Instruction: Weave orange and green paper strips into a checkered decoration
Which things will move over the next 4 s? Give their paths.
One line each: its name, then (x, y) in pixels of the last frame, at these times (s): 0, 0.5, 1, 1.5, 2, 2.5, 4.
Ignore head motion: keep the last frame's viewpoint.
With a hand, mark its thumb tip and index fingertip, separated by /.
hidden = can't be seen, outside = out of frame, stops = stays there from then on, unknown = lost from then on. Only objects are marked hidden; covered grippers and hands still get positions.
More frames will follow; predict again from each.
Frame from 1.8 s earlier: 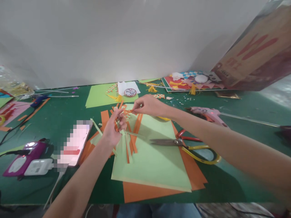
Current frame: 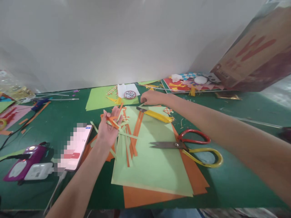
bunch of orange and green paper scraps: (112, 122) (108, 123) (101, 124) (105, 126) (108, 127) (112, 128) (126, 131)
left hand: (106, 110)/(108, 119) (99, 109)/(100, 114) (88, 108)/(92, 118) (94, 107)/(98, 119) (101, 106)/(103, 120) (113, 107)/(112, 120) (126, 114)/(131, 113)
right hand: (146, 103)/(142, 104) (133, 112)/(130, 114) (126, 125)/(124, 127) (130, 125)/(128, 126) (134, 123)/(133, 126) (143, 125)/(141, 130) (130, 131)/(135, 130)

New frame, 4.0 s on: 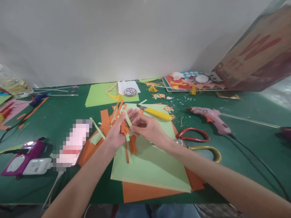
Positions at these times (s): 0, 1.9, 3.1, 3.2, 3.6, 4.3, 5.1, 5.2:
yellow utility knife: (156, 113) (156, 113) (154, 111) (156, 110) (166, 102) (149, 96) (144, 100) (144, 100)
small checkered woven paper piece: (126, 113) (126, 113) (126, 113) (127, 114) (134, 118) (146, 124) (141, 117) (141, 117)
left hand: (126, 110)/(131, 109) (119, 196)/(124, 194) (122, 105)/(121, 107) (129, 106)/(128, 108) (139, 121)/(140, 124) (146, 117)/(142, 122) (139, 114)/(139, 113) (140, 115)/(139, 113)
right hand: (130, 128)/(135, 126) (142, 130)/(142, 133) (158, 115)/(162, 114) (159, 114)/(162, 114) (167, 106)/(170, 108) (155, 98)/(158, 98) (158, 98)/(159, 97) (158, 98)/(159, 97)

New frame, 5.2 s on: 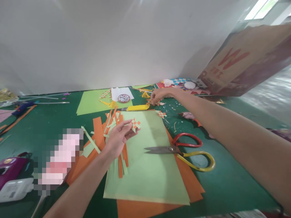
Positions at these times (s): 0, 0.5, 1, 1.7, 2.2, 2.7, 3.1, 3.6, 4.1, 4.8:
small checkered woven paper piece: (135, 125) (133, 132) (136, 131) (137, 130) (138, 132) (137, 135) hidden hidden hidden hidden
small checkered woven paper piece: (151, 102) (148, 118) (154, 132) (154, 132) (153, 130) (148, 135) (147, 137) stops
small checkered woven paper piece: (161, 114) (161, 114) (160, 114) (156, 110) (148, 124) stops
left hand: (134, 123)/(134, 122) (134, 126)/(134, 124) (132, 134)/(137, 127) (132, 129)/(135, 122) (138, 134)/(140, 131) (148, 136)/(144, 134) (144, 134)/(144, 140) (141, 133)/(141, 137) (141, 134)/(142, 139) (145, 135)/(142, 139)
right hand: (151, 105)/(153, 104) (150, 117)/(149, 116) (166, 117)/(160, 117) (154, 115)/(155, 113) (153, 133)/(153, 130) (149, 136)/(151, 137) (147, 138)/(145, 132) (149, 133)/(146, 127) (149, 134)/(144, 127) (148, 134)/(143, 127)

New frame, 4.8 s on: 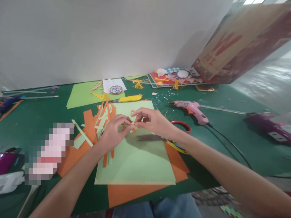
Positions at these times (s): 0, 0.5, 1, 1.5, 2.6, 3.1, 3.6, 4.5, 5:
pink hot glue gun: (192, 109) (192, 109) (192, 109) (192, 109) (192, 109) hidden hidden (147, 109) (147, 108)
small checkered woven paper piece: hidden (128, 127) (128, 124) (128, 122) (127, 120) stops
small checkered woven paper piece: (134, 127) (133, 127) (133, 127) (133, 127) (131, 129) (126, 131) stops
left hand: (133, 125)/(130, 129) (128, 120)/(130, 126) (133, 125)/(130, 128) (128, 122)/(129, 124) (127, 121)/(127, 124) (128, 118)/(127, 123) (127, 118)/(126, 123) (127, 120)/(126, 121) (127, 121)/(126, 121)
right hand: (136, 123)/(132, 118) (136, 124)/(132, 117) (136, 125)/(132, 118) (136, 124)/(132, 118) (135, 126)/(130, 118) (164, 101)/(161, 98) unknown

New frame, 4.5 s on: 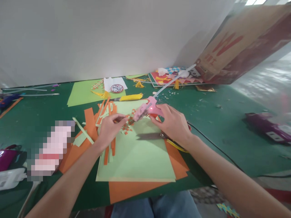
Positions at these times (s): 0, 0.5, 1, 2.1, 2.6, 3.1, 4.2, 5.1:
pink hot glue gun: (149, 107) (149, 106) (149, 107) (149, 106) (150, 106) (151, 105) (182, 107) (175, 107)
small checkered woven paper piece: (129, 118) (129, 118) (129, 117) (129, 117) (128, 117) (128, 117) (125, 113) (121, 110)
left hand: (128, 118)/(127, 119) (128, 119)/(127, 119) (128, 119)/(127, 119) (127, 118)/(126, 118) (126, 117)/(125, 117) (126, 117)/(125, 116) (123, 112)/(121, 115) (119, 111)/(117, 112)
right hand: (153, 115)/(155, 111) (153, 114)/(155, 110) (153, 114)/(154, 109) (153, 113)/(155, 110) (154, 113)/(156, 109) (154, 112)/(156, 108) (156, 110)/(156, 110) (123, 132)/(125, 129)

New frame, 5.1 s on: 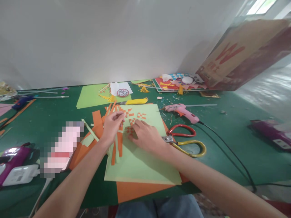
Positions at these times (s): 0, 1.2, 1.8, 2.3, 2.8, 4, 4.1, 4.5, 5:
small checkered woven paper piece: (129, 113) (125, 111) (125, 111) (126, 112) (132, 116) (132, 116) stops
small checkered woven paper piece: (129, 131) (125, 130) (122, 130) (134, 125) (140, 119) stops
orange paper strip: hidden hidden hidden (125, 139) (124, 146) (125, 147) (125, 147) (127, 147) (130, 147)
left hand: (127, 113)/(125, 115) (126, 111)/(122, 109) (125, 112)/(122, 109) (126, 113)/(123, 112) (132, 115)/(130, 119) (136, 119)/(132, 120) (136, 120)/(132, 122) (135, 120)/(132, 125) (136, 121)/(133, 126)
right hand: (130, 134)/(132, 131) (127, 136)/(125, 129) (122, 142)/(121, 134) (135, 126)/(131, 127) (140, 117)/(143, 112) (139, 118)/(145, 114) (139, 118)/(145, 114) (139, 119)/(144, 114) (136, 121)/(139, 123)

